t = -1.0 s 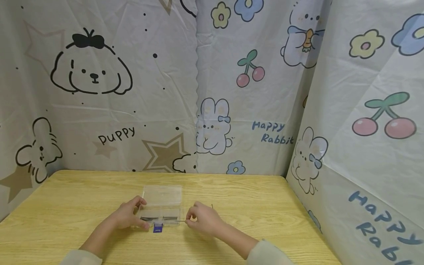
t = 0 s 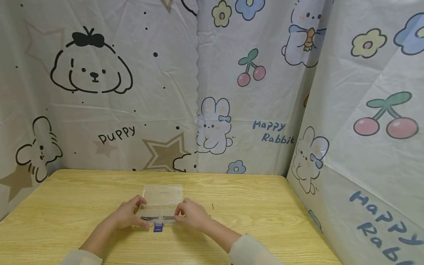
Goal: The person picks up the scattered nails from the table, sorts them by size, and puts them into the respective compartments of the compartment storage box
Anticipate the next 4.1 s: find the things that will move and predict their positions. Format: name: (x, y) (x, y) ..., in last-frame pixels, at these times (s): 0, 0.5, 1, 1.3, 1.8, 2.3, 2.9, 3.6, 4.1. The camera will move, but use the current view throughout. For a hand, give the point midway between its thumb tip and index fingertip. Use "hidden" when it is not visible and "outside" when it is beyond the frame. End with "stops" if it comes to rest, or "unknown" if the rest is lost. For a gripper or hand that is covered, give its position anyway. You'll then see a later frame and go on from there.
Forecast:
right hand: (177, 215) (175, 216) (174, 214) (174, 214) (179, 211) (194, 205) (208, 203) (214, 206) (214, 206)

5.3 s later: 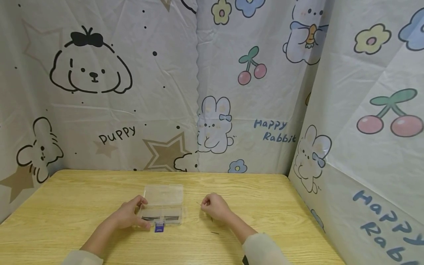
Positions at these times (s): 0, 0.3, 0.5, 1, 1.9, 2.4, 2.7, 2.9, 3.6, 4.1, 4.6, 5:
short dark nail: (202, 205) (195, 204) (189, 204) (177, 205) (168, 206) (166, 207) (168, 207) stops
right hand: (202, 205) (196, 204) (191, 204) (181, 207) (172, 208) (172, 208) (172, 208) (171, 207) (182, 206) (197, 211) (209, 222) (215, 228)

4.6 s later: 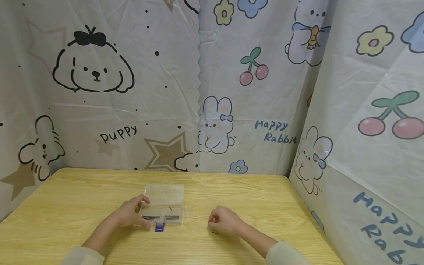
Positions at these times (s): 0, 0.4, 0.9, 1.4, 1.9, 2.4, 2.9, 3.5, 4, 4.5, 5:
short dark nail: (215, 233) (215, 233) (215, 233) (215, 232) (213, 226) (203, 217) (192, 210) (180, 206) (173, 205) stops
right hand: (209, 221) (215, 228) (217, 231) (217, 230) (214, 224) (205, 215) (195, 209) (185, 205) (178, 206) stops

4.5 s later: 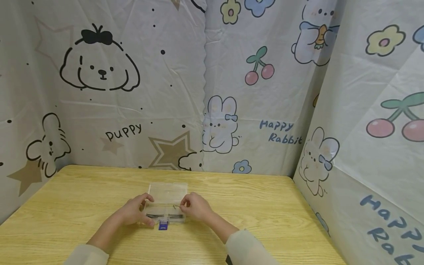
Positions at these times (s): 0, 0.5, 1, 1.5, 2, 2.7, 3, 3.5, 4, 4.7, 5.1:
short dark nail: (216, 218) (216, 218) (216, 218) (216, 218) (216, 218) (216, 218) (216, 220) (216, 219) (214, 214) (201, 207) (192, 205)
right hand: (182, 206) (182, 203) (193, 203) (205, 205) (214, 210) (216, 215) (217, 215) (216, 217) (214, 212) (201, 206) (192, 204)

